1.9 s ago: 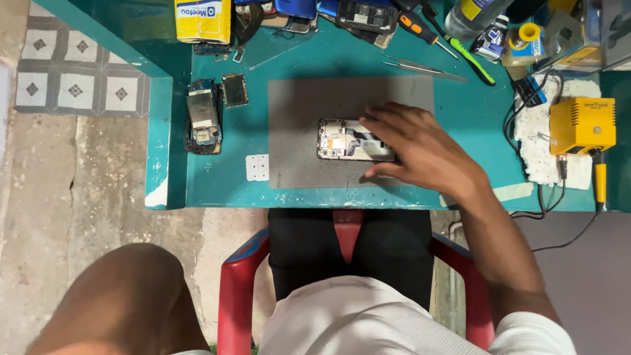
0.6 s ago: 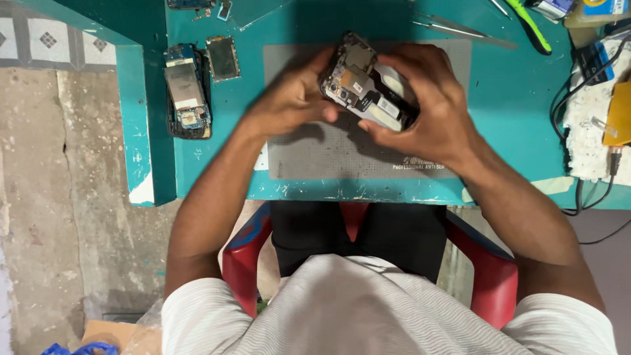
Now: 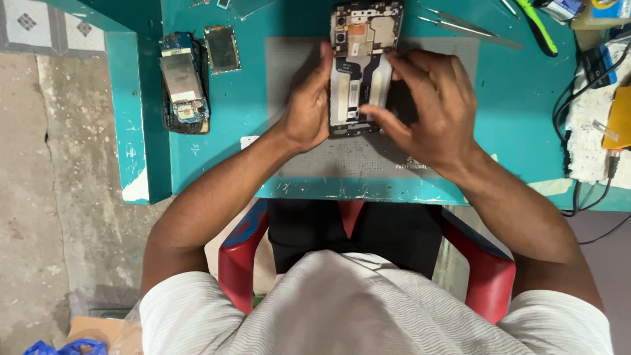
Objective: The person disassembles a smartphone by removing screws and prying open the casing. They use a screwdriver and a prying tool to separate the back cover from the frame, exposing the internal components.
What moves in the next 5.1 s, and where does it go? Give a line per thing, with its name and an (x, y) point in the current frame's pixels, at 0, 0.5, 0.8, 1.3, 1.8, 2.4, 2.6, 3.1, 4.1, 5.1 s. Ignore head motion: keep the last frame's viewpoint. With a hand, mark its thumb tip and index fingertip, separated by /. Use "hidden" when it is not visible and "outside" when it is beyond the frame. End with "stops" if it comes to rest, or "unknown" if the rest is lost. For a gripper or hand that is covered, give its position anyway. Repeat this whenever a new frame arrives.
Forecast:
opened smartphone with exposed flex cables: (363, 67) (377, 83) (378, 88) (379, 86) (374, 81) (369, 81) (367, 82) (355, 77) (328, 65) (320, 59)
left hand: (323, 52)/(377, 52) (332, 60)/(380, 56) (337, 63)/(384, 62) (343, 64)/(392, 64) (336, 58)/(383, 53) (329, 51)/(386, 54) (327, 52)/(387, 65) (314, 46)/(387, 61) (278, 30)/(350, 34) (271, 26)/(341, 31)
right hand: (364, 109)/(394, 56) (394, 80)/(400, 66) (386, 76)/(398, 70) (404, 73)/(403, 75) (393, 77)/(390, 77) (406, 79)/(396, 87) (400, 88)/(394, 93) (392, 111)/(388, 117) (378, 136)/(388, 146) (391, 144)/(392, 155)

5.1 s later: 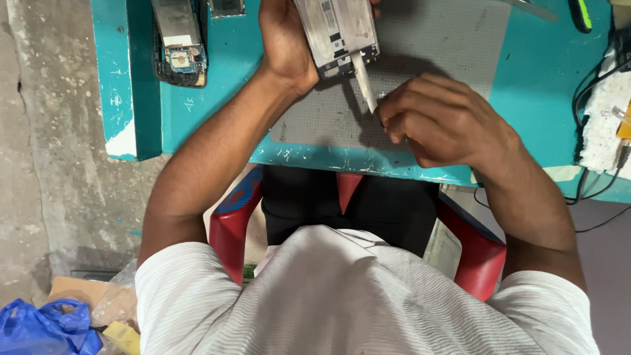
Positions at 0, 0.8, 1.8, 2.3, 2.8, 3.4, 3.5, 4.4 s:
opened smartphone with exposed flex cables: (333, 17) (393, 63) (404, 65) (403, 65) (398, 62) (392, 56) (387, 50) (341, 19)
left hand: outside (357, 30)/(414, 42) (377, 55)/(429, 77) (377, 53)/(426, 79) (368, 42)/(420, 76) (360, 32)/(417, 52) (350, 23)/(411, 34) outside
right hand: (403, 120)/(404, 133) (386, 58)/(399, 40) (404, 72)/(419, 68) (411, 66)/(419, 67) (396, 67)/(413, 64) (398, 59)/(402, 65) (407, 60)/(396, 61) (371, 113)/(371, 117)

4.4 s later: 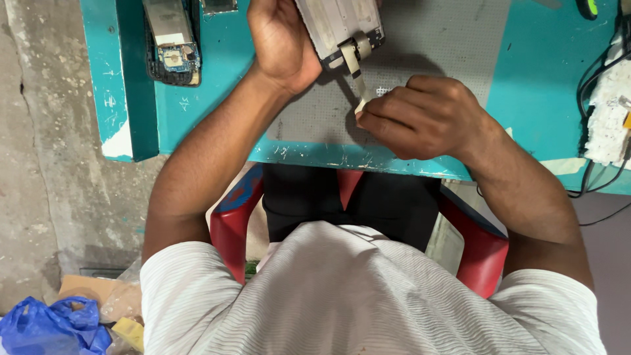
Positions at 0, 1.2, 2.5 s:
opened smartphone with exposed flex cables: (337, 14) (376, 18) (366, 64)
left hand: outside (358, 66)/(362, 3) (379, 90)/(389, 22)
right hand: (368, 110)/(368, 114) (423, 87)/(452, 0) (442, 64)/(443, 39)

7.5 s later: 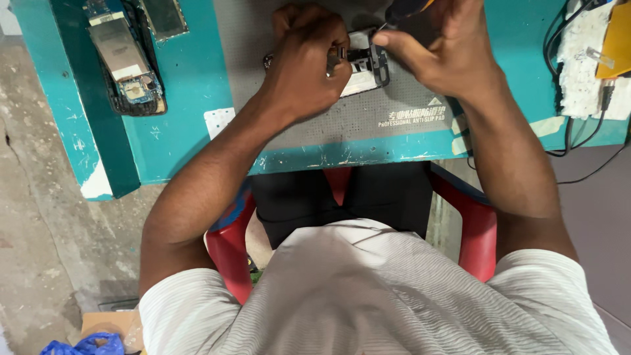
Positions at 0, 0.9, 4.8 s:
left hand: (336, 62)/(339, 55) (334, 64)/(337, 61) (333, 67)/(364, 50)

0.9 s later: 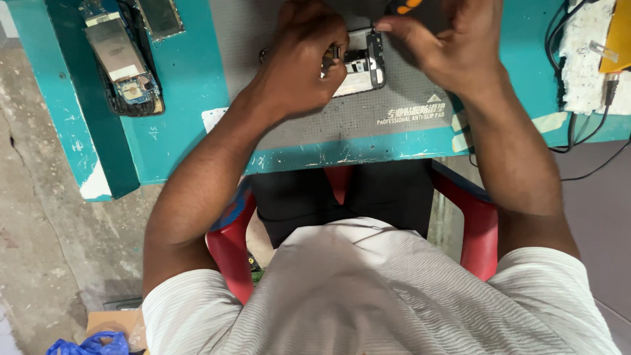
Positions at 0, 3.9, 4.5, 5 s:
left hand: (331, 60)/(335, 56) (330, 63)/(361, 45) (359, 41)/(370, 35) (368, 35)/(371, 36)
right hand: (394, 26)/outside (393, 22)/(407, 6) (406, 26)/outside unknown

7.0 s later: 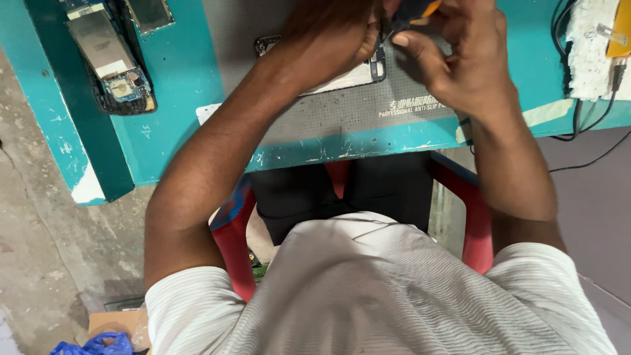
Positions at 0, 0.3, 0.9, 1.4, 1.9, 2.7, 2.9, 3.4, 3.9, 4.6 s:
black and orange screwdriver: (414, 11) (415, 13) (432, 11) (432, 7) (428, 7) (435, 14) (433, 12) (423, 14) stops
left hand: (379, 23)/(375, 16) (377, 27)/(373, 17) (376, 30)/(370, 22) (373, 22)/(368, 15) (361, 16)/(367, 9) (359, 16)/(353, 15) (365, 36)/(358, 20) (364, 73)/(360, 28) stops
right hand: (390, 30)/outside (402, 31)/outside (416, 32)/(435, 9) (416, 30)/outside (406, 37)/outside (414, 30)/outside (404, 38)/outside (412, 24)/(425, 6) (412, 28)/outside (411, 38)/(432, 7)

